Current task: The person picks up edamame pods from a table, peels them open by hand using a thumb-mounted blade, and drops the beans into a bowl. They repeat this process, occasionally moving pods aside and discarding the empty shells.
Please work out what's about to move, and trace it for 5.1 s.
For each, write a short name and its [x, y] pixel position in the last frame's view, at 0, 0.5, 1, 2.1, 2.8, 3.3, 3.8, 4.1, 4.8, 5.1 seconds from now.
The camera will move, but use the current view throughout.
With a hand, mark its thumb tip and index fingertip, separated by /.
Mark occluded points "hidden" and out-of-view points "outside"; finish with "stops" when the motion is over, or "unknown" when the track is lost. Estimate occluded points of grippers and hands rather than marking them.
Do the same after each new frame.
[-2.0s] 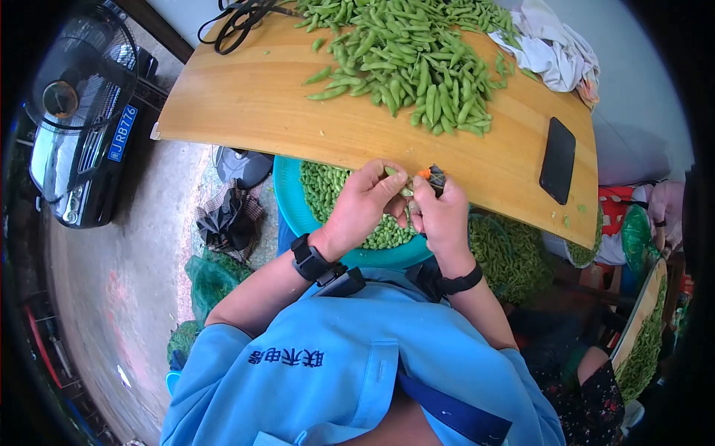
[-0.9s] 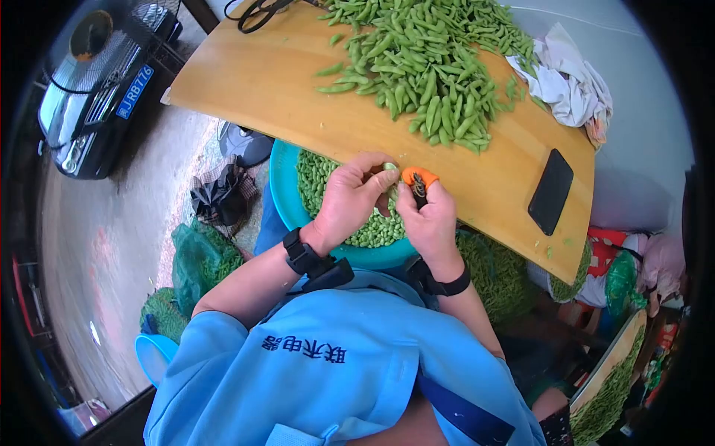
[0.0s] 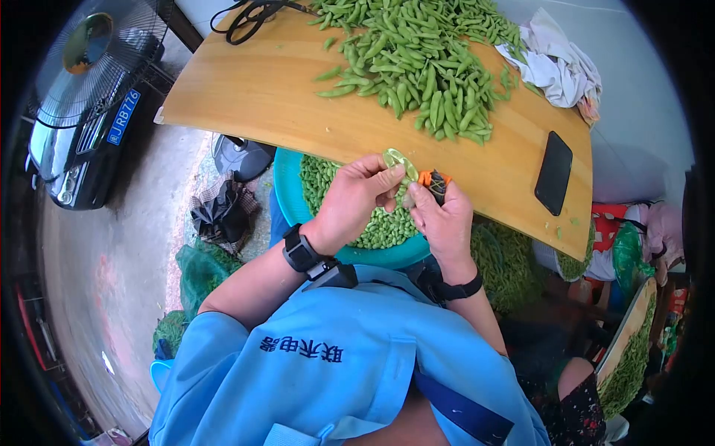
green edamame pod: [401, 168] [415, 177] hidden hidden hidden hidden hidden hidden hidden hidden
green edamame pod: hidden hidden hidden [386, 161] [388, 168] [368, 165] [383, 176] [387, 175] [387, 171] [387, 169]
left hand: [397, 167]/[403, 177] [412, 196]/[419, 195] [332, 94]/[333, 83] [387, 163]/[394, 157] [398, 185]/[390, 184] [377, 163]/[381, 170] [389, 160]/[389, 174] [383, 166]/[392, 165] [373, 167]/[385, 147] [383, 176]/[395, 159]
right hand: [411, 190]/[415, 184] [429, 199]/[430, 196] [499, 274]/[499, 273] [410, 183]/[400, 172] [410, 191]/[399, 195] [396, 195]/[404, 187] [397, 178]/[394, 187] [398, 175]/[400, 183] [394, 180]/[399, 174] [399, 180]/[406, 174]

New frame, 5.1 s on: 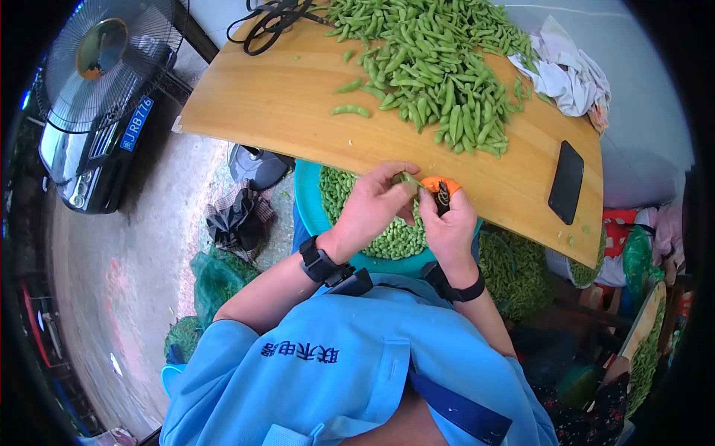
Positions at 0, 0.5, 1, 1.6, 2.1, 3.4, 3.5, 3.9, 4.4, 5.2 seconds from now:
green edamame pod: [410, 183] [505, 241] hidden hidden hidden hidden hidden hidden hidden hidden
long curved edamame pod: [352, 109] [352, 109] [397, 150] [405, 170] [405, 173] [414, 176] [417, 186] [413, 193] [415, 186] [406, 174]
left hand: [407, 190]/[417, 173] [377, 160]/[386, 149] [398, 152]/[403, 152] [402, 165]/[412, 164] [403, 168]/[411, 168] [418, 184]/[417, 188] [411, 169]/[410, 179] [420, 177]/[415, 187] [419, 185]/[415, 187] [403, 177]/[417, 171]
right hand: [421, 194]/[429, 187] [513, 250]/[516, 243] [470, 234]/[467, 217] [434, 201]/[424, 183] [420, 204]/[413, 183] [433, 189]/[427, 197] [428, 192]/[425, 196] [420, 198]/[415, 192] [427, 184]/[423, 196] [412, 188]/[419, 177]

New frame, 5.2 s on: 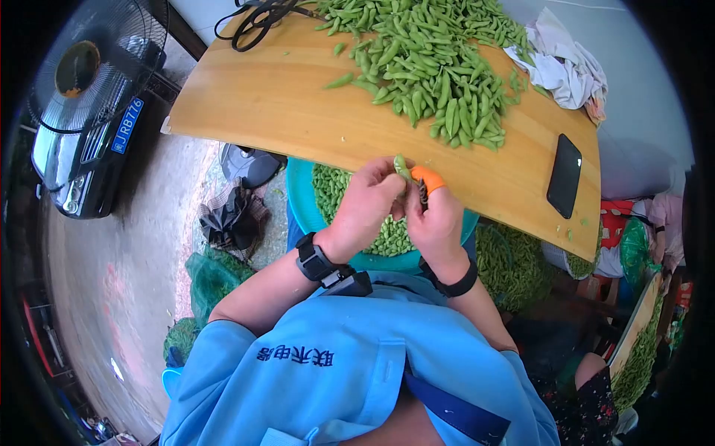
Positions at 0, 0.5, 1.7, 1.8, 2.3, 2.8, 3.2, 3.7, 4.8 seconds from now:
long curved edamame pod: [402, 171] [531, 250] hidden hidden hidden hidden hidden hidden hidden
green edamame pod: [340, 80] hidden [413, 179] [415, 182] [407, 198] [417, 192] [416, 180] [411, 189] [424, 195]
left hand: [399, 174]/[414, 168] [352, 97]/[357, 84] [414, 184]/[417, 171] [416, 187]/[419, 174] [404, 194]/[414, 188] [415, 189]/[420, 186] [428, 178]/[418, 188] [412, 196]/[416, 194] [415, 197]/[422, 195]
right hand: [409, 185]/[416, 174] [535, 262]/[534, 255] [427, 208]/[418, 188] [425, 206]/[414, 189] [426, 222]/[410, 225] [431, 212]/[419, 215] [426, 204]/[429, 201] [426, 195]/[417, 205] [433, 206]/[432, 205]

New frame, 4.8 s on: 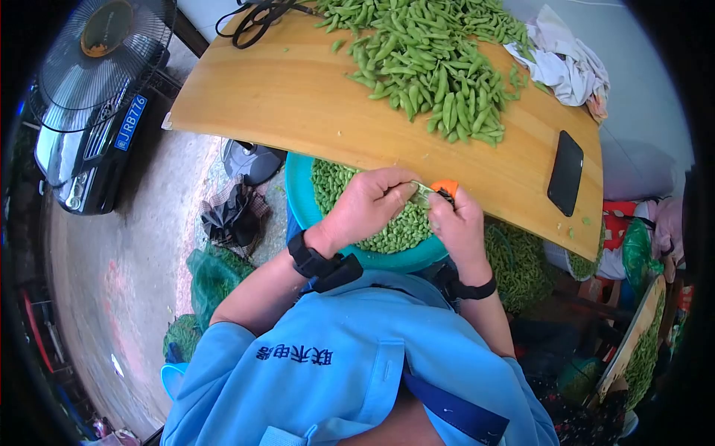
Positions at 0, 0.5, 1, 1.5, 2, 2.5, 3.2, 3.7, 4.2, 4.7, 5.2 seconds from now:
green edamame pod: [363, 80] [373, 92] [382, 104] [417, 164] [411, 170] [414, 171] [414, 175] [417, 184] [425, 204] hidden hidden
left hand: [410, 190]/[418, 189] [360, 96]/[368, 91] [384, 97]/[381, 98] [411, 161]/[416, 157] [408, 167]/[412, 166] [414, 172]/[418, 168] [430, 173]/[414, 187] [416, 183]/[419, 183] [419, 199]/[424, 198] [404, 95]/[391, 92] [401, 144]/[408, 137]
right hand: [429, 200]/[429, 199] [510, 263]/[517, 256] [480, 241]/[474, 224] [428, 194]/[423, 172] [424, 198]/[416, 179] [421, 195]/[421, 180] [426, 199]/[423, 195] [423, 200]/[425, 201] [437, 209]/[436, 221] [501, 265]/[502, 262] [432, 190]/[425, 166]

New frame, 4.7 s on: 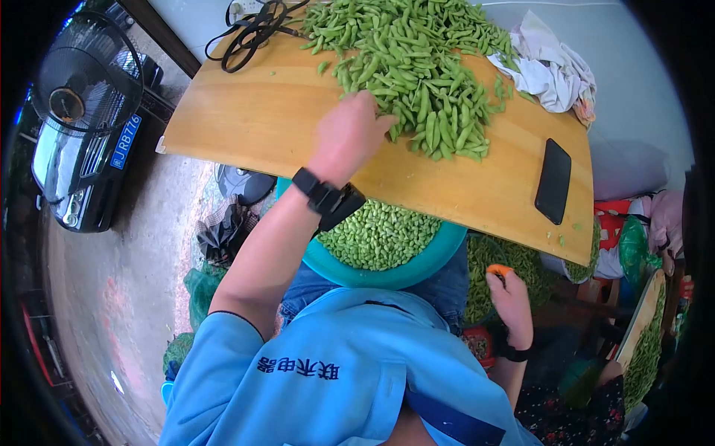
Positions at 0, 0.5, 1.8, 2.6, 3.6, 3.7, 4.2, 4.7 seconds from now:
green edamame pod: hidden [392, 176] [395, 200] [398, 215] hidden hidden hidden hidden
left hand: [386, 117]/[374, 115] [382, 168]/[389, 161] [407, 208]/[399, 218] [392, 208]/[396, 213] [425, 143]/[412, 132] [406, 134]/[398, 130] [399, 200]/[400, 204] [389, 198]/[390, 204]
right hand: [491, 278]/[492, 275] [414, 212]/[408, 188] [407, 222]/[408, 219] [408, 218]/[405, 227] [510, 284]/[516, 284] [507, 279]/[513, 276] [409, 226]/[400, 203] [406, 226]/[397, 214]

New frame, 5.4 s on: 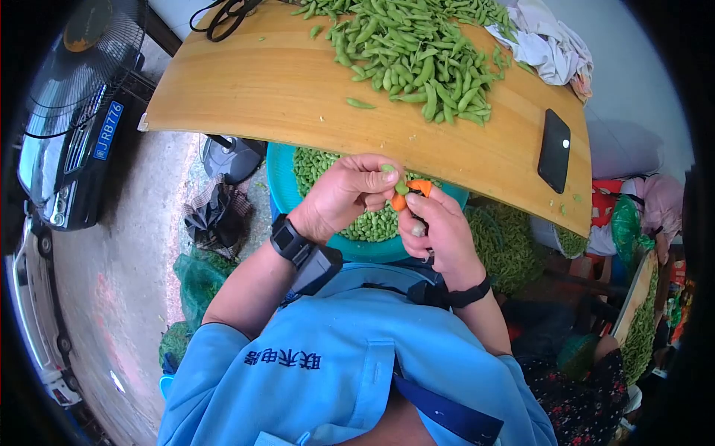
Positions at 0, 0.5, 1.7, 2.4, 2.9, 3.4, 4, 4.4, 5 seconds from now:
green edamame pod: [397, 181] [396, 174] [396, 186] [391, 184] [406, 173] [399, 160] [464, 186] [490, 230] hidden
short edamame pod: [360, 104] [360, 104] [360, 104] [360, 104] [360, 104] [360, 104] [360, 104] [381, 123] [417, 159]
left hand: [392, 167]/[399, 175] [414, 184]/[406, 186] [389, 161]/[392, 169] [396, 157]/[405, 167] [409, 168]/[411, 172] [389, 157]/[402, 149] [393, 172]/[399, 165] [355, 114]/[374, 88] [407, 146]/[415, 148]
right hand: [415, 194]/[405, 201] [410, 195]/[403, 194] [409, 183]/[404, 186] [394, 188]/[393, 190] [421, 180]/[418, 184] [402, 175]/[403, 172] [464, 188]/[467, 183] [499, 226]/[489, 220] [448, 200]/[436, 189]

